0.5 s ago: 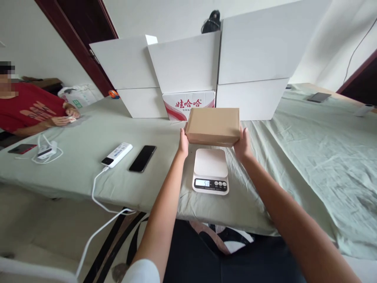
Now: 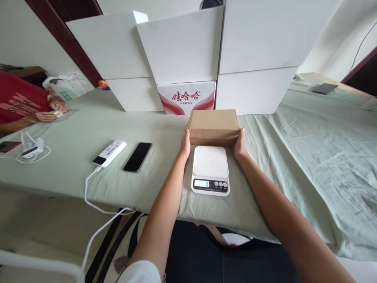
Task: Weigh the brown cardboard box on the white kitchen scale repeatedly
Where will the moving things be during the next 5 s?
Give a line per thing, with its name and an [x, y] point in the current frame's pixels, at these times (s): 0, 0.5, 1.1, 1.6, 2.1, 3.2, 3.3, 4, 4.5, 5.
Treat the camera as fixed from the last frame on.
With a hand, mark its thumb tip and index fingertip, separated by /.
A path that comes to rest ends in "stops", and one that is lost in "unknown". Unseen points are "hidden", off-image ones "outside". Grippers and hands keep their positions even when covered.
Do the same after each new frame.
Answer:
brown cardboard box: [214, 127] [213, 127] [213, 127] [221, 136] [216, 144] stops
left hand: [186, 124]/[193, 126] [181, 129]/[181, 122] [179, 129]/[190, 122] [177, 149]/[190, 141] [159, 149]/[172, 136] [143, 149]/[156, 137] [143, 149]/[157, 136] [146, 150]/[157, 138] unknown
right hand: [243, 127]/[229, 122] [245, 127]/[244, 118] [245, 127]/[228, 125] [262, 151]/[244, 136] [267, 160]/[254, 142] [278, 154]/[284, 158] [278, 154]/[284, 159] [280, 155]/[288, 161] [280, 158]/[287, 161] [282, 155]/[287, 159]

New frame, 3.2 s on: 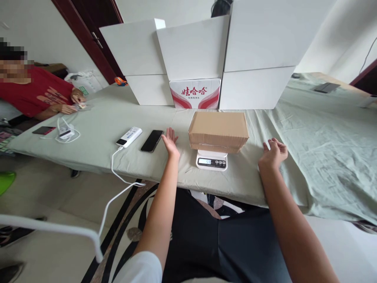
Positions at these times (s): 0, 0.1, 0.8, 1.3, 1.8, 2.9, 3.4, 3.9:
brown cardboard box: [219, 132] [219, 132] [219, 132] [219, 132] [219, 132] [217, 120] stops
right hand: [270, 141]/[275, 145] [270, 142]/[276, 145] [272, 143]/[279, 147] [273, 145]/[278, 147] [275, 142]/[278, 146] [238, 120]/[232, 123] unknown

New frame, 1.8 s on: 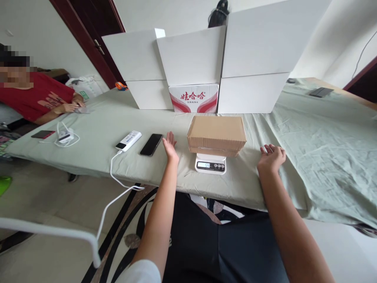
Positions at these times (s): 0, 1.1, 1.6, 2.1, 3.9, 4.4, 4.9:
brown cardboard box: [217, 135] [216, 124] [216, 123] [215, 123] [214, 123] [217, 122] [217, 136]
left hand: [161, 138]/[169, 129] [193, 124]/[197, 122] [193, 124]/[197, 122] unknown
right hand: [272, 146]/[275, 149] [236, 124]/[230, 126] unknown

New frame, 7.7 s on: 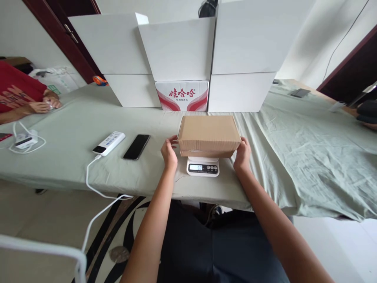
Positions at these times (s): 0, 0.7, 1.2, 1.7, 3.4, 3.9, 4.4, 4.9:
brown cardboard box: [209, 136] [204, 121] [205, 120] [205, 120] [206, 120] [206, 120] [206, 117] [206, 135]
right hand: [241, 139]/[234, 140] [227, 122]/[218, 116] [231, 123]/[226, 115] [229, 122]/[223, 116] [228, 125]/[225, 120] [226, 126]/[221, 121] unknown

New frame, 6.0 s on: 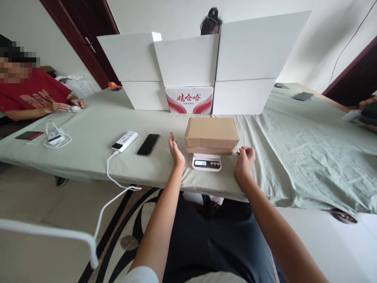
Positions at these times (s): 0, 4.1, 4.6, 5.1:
right hand: [240, 150]/[243, 151] [233, 149]/[236, 152] [243, 146]/[241, 147] [239, 149]/[232, 144]

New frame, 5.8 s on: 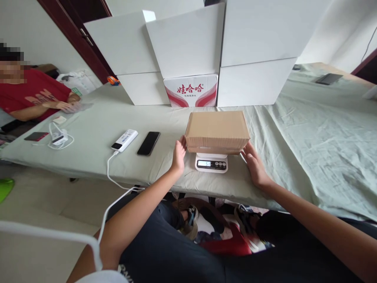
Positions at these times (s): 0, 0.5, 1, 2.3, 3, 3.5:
brown cardboard box: [217, 132] [217, 129] [218, 117] [214, 118] stops
left hand: [176, 141]/[183, 133] [180, 135]/[189, 128] [188, 119]/[194, 114] [173, 117]/[179, 113] [181, 123]/[187, 123] [184, 121]/[191, 121]
right hand: [247, 153]/[245, 138] [247, 144]/[240, 133] [242, 123]/[237, 120] [248, 126]/[246, 126] unknown

